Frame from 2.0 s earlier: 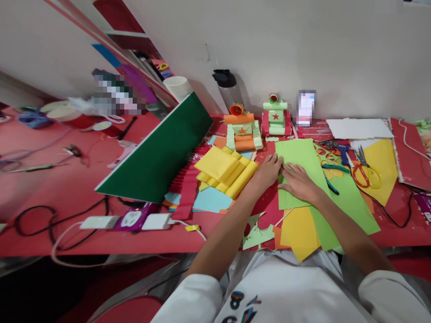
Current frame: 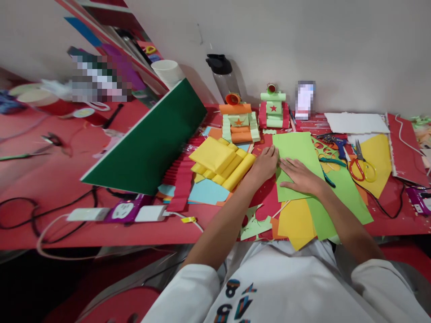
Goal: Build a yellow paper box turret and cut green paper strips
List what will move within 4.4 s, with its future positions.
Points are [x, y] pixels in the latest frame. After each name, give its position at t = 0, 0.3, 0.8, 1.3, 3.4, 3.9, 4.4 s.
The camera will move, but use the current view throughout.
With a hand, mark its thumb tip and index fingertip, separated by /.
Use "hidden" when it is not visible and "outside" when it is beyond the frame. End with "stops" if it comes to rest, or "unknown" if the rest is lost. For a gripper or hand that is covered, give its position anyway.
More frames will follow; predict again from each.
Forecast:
light green paper sheet: [298, 166] [297, 165] [297, 161] [297, 162] [278, 159] [288, 162] [299, 160]
right hand: [278, 185]/[276, 163] [278, 183]/[276, 162] [277, 178]/[276, 157] [278, 177]/[277, 157] [290, 164]/[279, 159] [298, 133]/[296, 133] [305, 124]/[306, 121]

